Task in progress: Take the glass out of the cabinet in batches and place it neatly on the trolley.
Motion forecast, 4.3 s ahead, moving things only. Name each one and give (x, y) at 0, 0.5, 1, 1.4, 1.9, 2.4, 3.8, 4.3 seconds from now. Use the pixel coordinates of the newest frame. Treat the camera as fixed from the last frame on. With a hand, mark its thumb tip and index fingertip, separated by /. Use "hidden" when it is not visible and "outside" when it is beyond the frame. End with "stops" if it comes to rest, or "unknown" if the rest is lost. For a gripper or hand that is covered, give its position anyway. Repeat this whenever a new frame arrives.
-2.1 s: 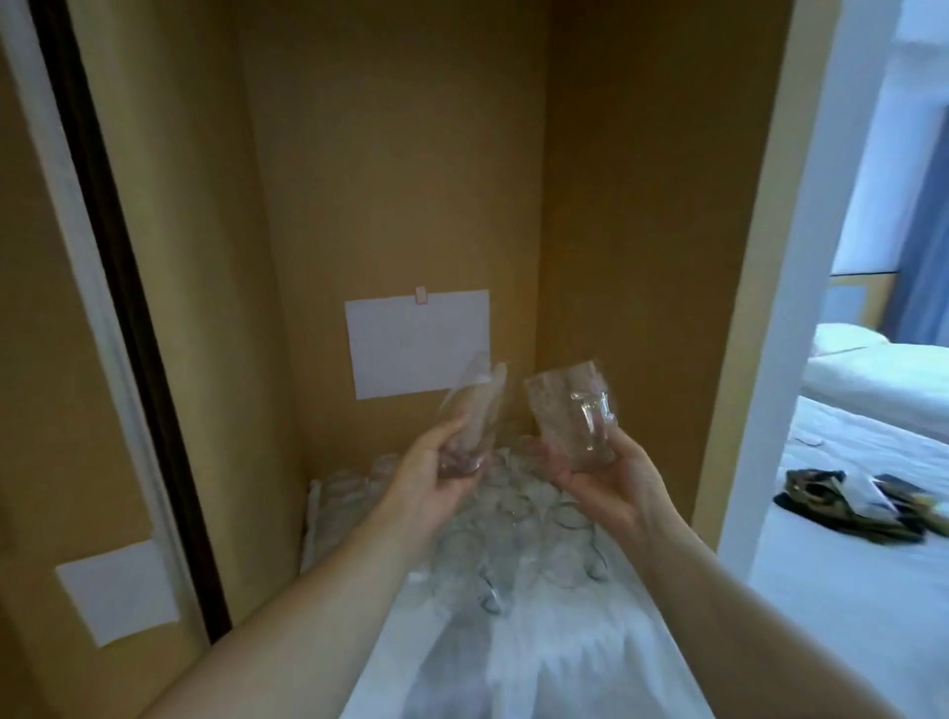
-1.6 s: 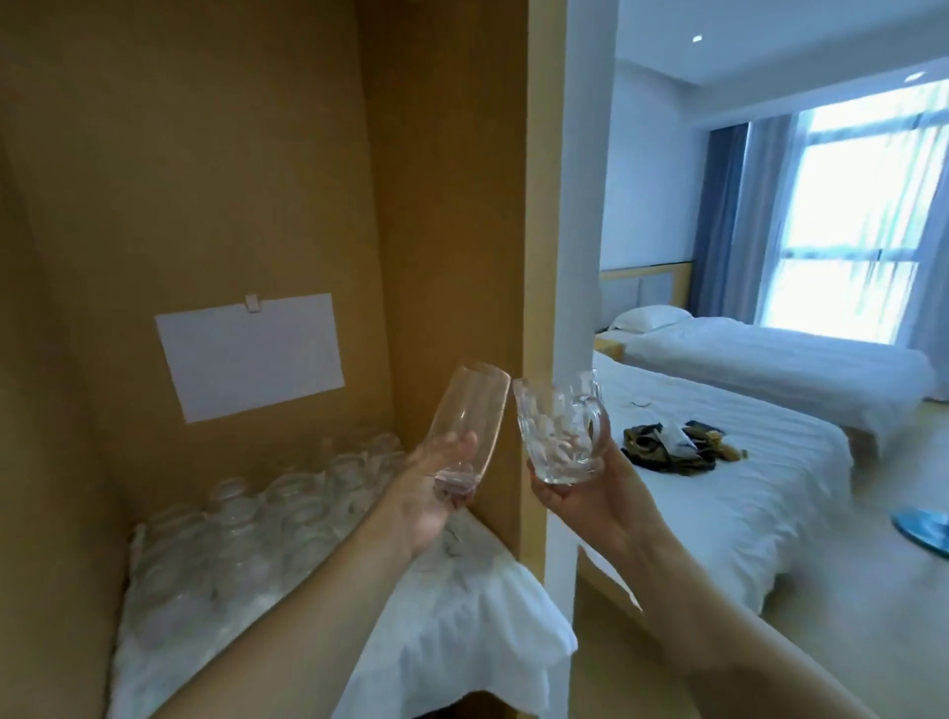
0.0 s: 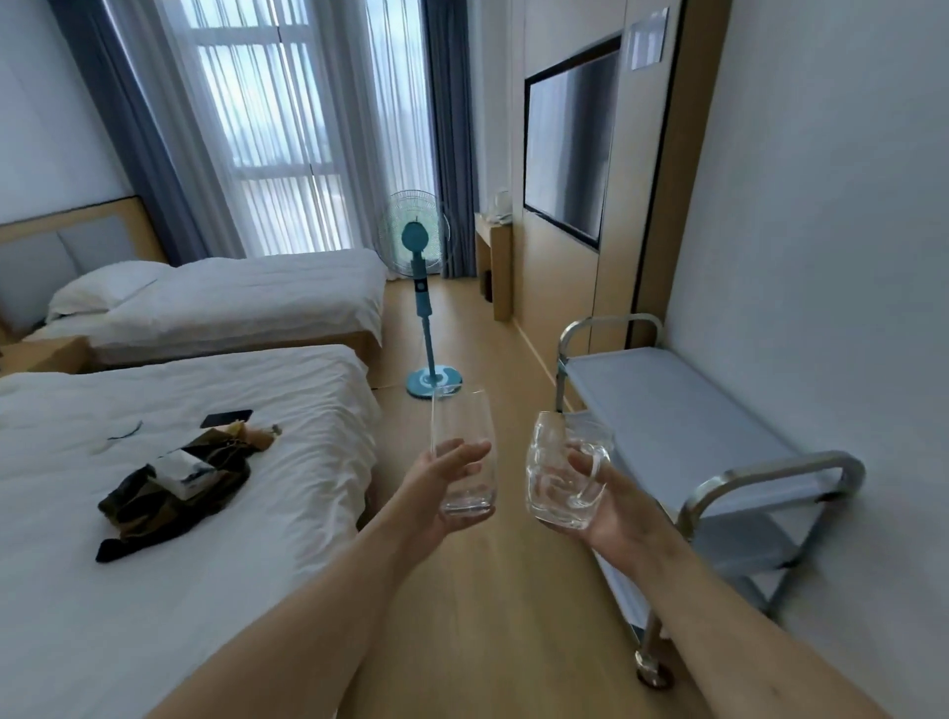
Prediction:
tall clear glass: (464, 452) (490, 406) (527, 340) (548, 325) (571, 306) (584, 315) (632, 331) (634, 330)
dimpled glass mug with handle: (568, 470) (566, 434) (583, 360) (595, 342) (609, 333) (616, 336) (663, 343) (664, 342)
left hand: (496, 452)/(472, 445) (510, 405)/(502, 407) (544, 336)/(532, 343) (565, 320)/(558, 334) (581, 299)/(580, 312) (593, 305)/(591, 322) (639, 340)/(632, 328) (639, 341)/(635, 326)
right hand: (572, 465)/(538, 445) (551, 418)/(544, 414) (574, 340)/(570, 347) (586, 321)/(589, 331) (600, 312)/(610, 323) (608, 323)/(613, 325) (652, 347)/(673, 336) (662, 353)/(678, 348)

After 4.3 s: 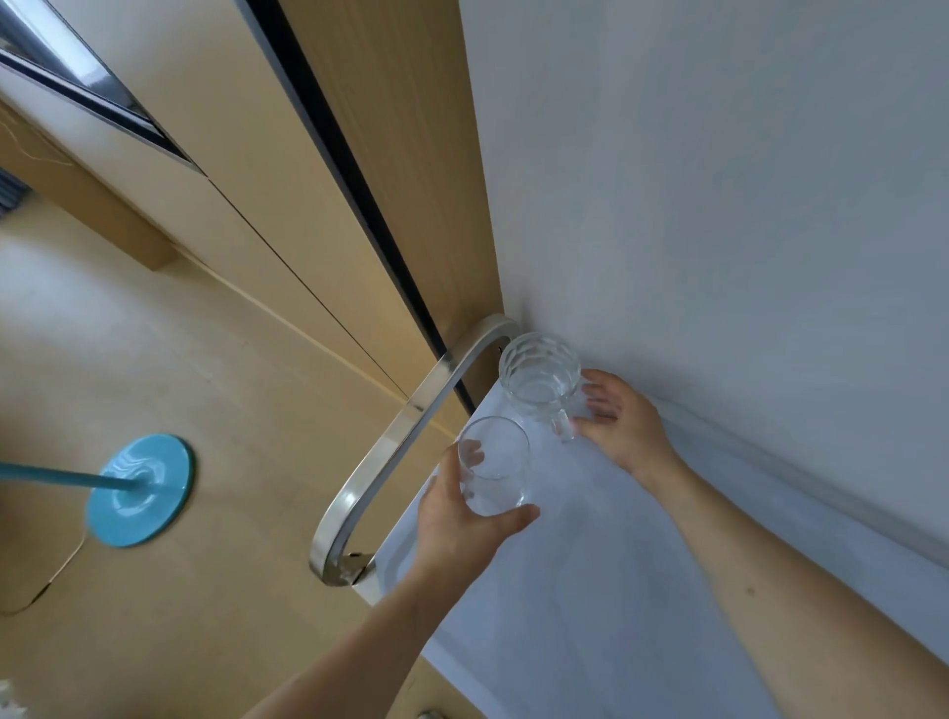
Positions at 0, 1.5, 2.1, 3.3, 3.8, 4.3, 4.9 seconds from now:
tall clear glass: (494, 464) outside outside (503, 531) (525, 475) (537, 445) (532, 458)
left hand: (535, 510)/(485, 447) outside outside/(474, 717) (518, 560)/(491, 516) (540, 493)/(517, 477) (552, 471)/(531, 433) (552, 496)/(522, 444)
right hand: (565, 427)/(581, 378) outside outside (529, 593)/(539, 568) (527, 596)/(537, 569) (525, 599)/(534, 571) (527, 590)/(539, 567)

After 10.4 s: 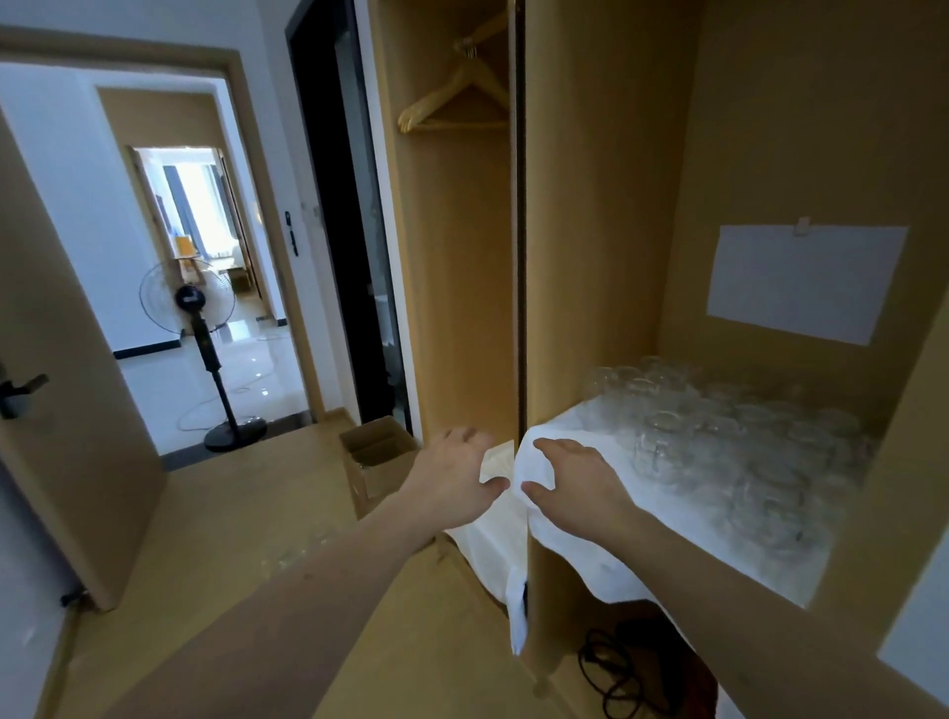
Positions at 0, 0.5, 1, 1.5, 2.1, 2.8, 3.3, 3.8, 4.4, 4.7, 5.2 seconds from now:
dimpled glass mug with handle: hidden hidden hidden hidden hidden hidden hidden (750, 341) (706, 282) (675, 289) (678, 316)
tall clear glass: hidden hidden hidden hidden hidden hidden hidden (796, 349) (765, 297) (737, 307) (720, 323)
left hand: (507, 473)/(492, 433) (555, 428)/(550, 396) (595, 375)/(599, 357) (639, 371)/(650, 354) (717, 355)/(725, 338) (767, 381)/(766, 375) (757, 396)/(767, 389) (762, 341)/(762, 326) (701, 274)/(709, 281) (664, 291)/(681, 297) (679, 317)/(680, 321)
right hand: (522, 476)/(537, 436) (568, 428)/(582, 403) (603, 379)/(625, 366) (645, 378)/(674, 365) (737, 361)/(761, 358) (764, 389)/(781, 381) (782, 399)/(789, 380) (786, 351)/(808, 325) (750, 287)/(779, 318) (709, 304)/(763, 325) (681, 332)/(748, 341)

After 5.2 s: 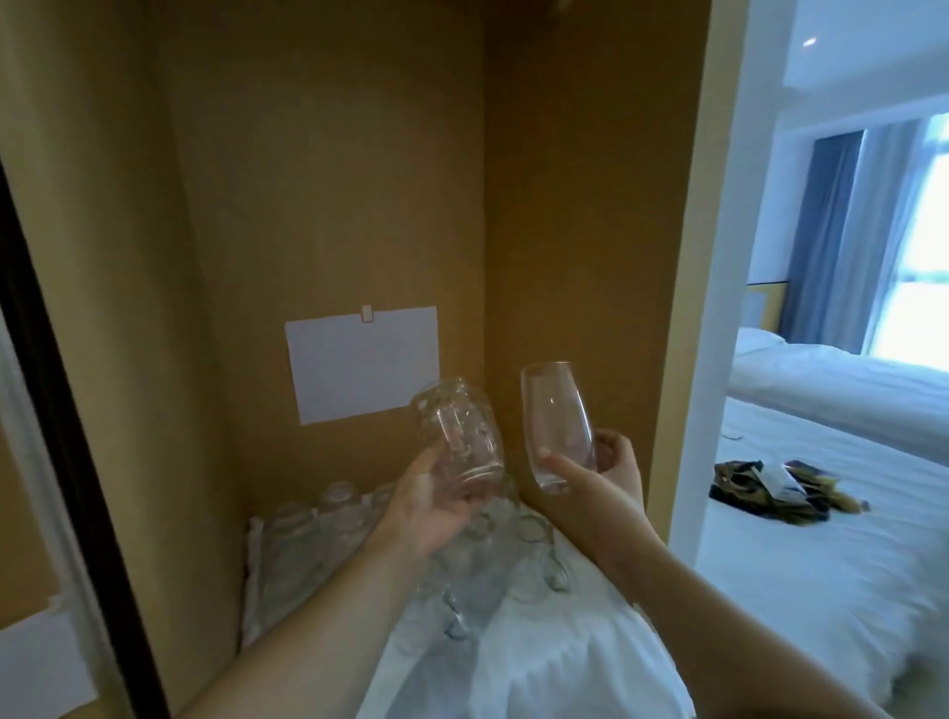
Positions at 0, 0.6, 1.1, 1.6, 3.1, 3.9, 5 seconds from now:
dimpled glass mug with handle: (461, 439) (719, 451) outside outside outside outside outside
tall clear glass: (558, 426) (834, 461) outside outside outside outside outside
left hand: (459, 440)/(473, 443) (770, 452)/(728, 441) outside outside outside outside outside
right hand: (538, 454)/(582, 430) (793, 483)/(835, 443) outside outside outside outside outside

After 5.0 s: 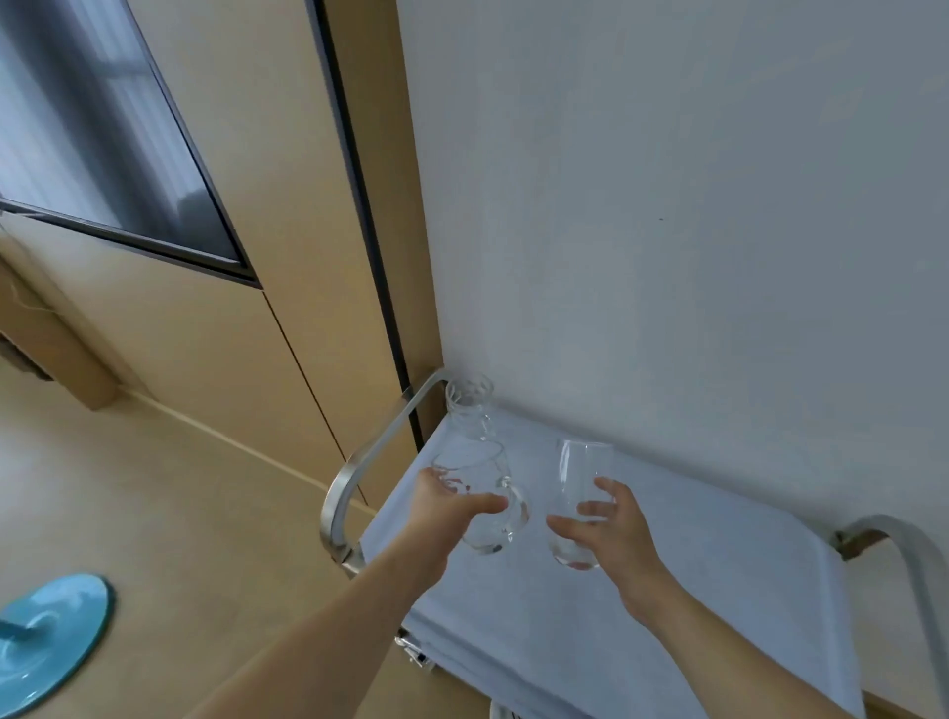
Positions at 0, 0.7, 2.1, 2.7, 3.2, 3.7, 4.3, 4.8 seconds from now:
dimpled glass mug with handle: (477, 494) (536, 462) (521, 420) stops
tall clear glass: (583, 503) (611, 459) (577, 453) (530, 473) (516, 524) (545, 698) outside outside
left hand: (508, 502)/(465, 475) (555, 479)/(524, 420) (522, 432)/(512, 374) (476, 431)/(472, 391) (451, 499)/(451, 458) (459, 670)/(465, 605) outside outside/(493, 685)
right hand: (545, 522)/(588, 481) (578, 468)/(615, 451) (546, 459)/(591, 444) (494, 475)/(550, 461) (474, 532)/(535, 506) (494, 715)/(568, 662) outside outside

